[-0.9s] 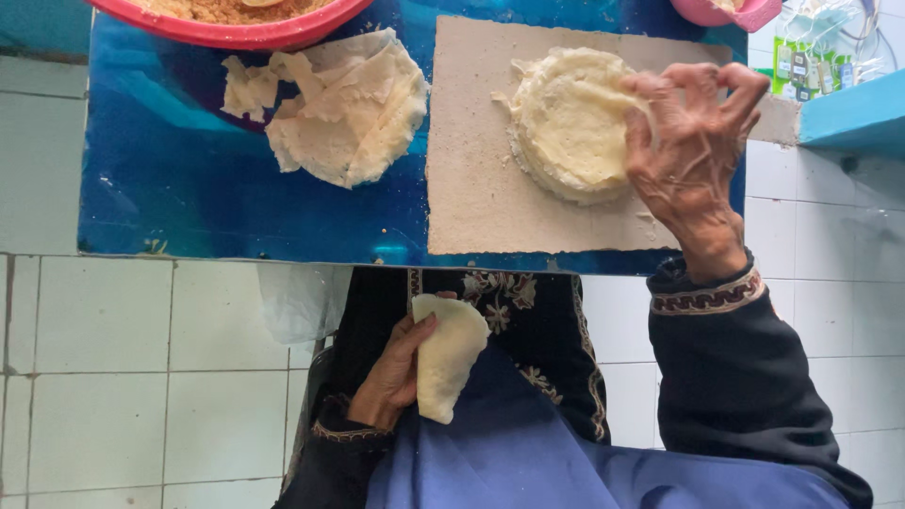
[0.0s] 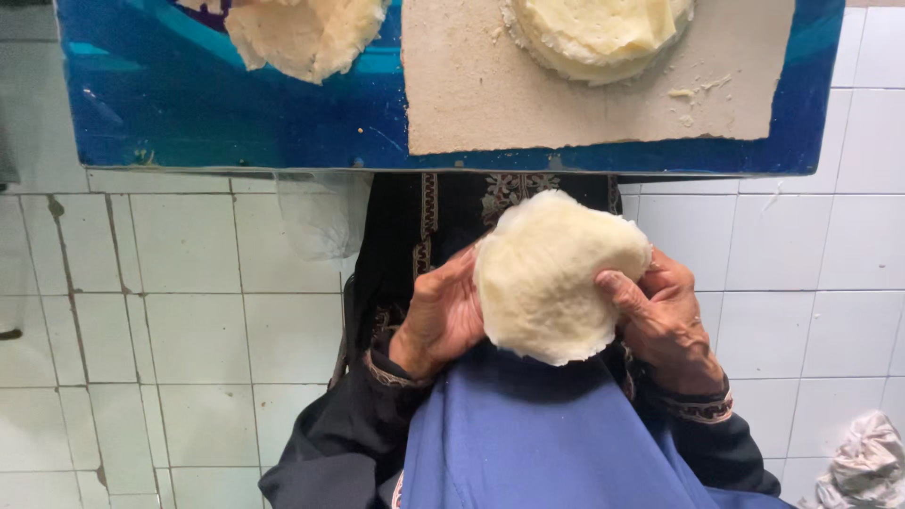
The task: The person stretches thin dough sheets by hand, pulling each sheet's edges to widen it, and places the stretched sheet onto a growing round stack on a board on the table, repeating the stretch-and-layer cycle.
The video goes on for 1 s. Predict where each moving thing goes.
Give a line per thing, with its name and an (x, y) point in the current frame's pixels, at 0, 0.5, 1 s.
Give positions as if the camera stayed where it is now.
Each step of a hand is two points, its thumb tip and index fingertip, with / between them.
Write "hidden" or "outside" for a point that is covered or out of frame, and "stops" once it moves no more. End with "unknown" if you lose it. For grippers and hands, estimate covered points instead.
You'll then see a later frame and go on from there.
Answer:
thin pale dough sheet: (557, 277) (533, 262) (536, 260)
left hand: (479, 265)/(529, 224) (519, 308)/(531, 240) (517, 322)/(541, 239)
right hand: (600, 282)/(588, 245) (579, 291)/(619, 247) (548, 331)/(558, 310)

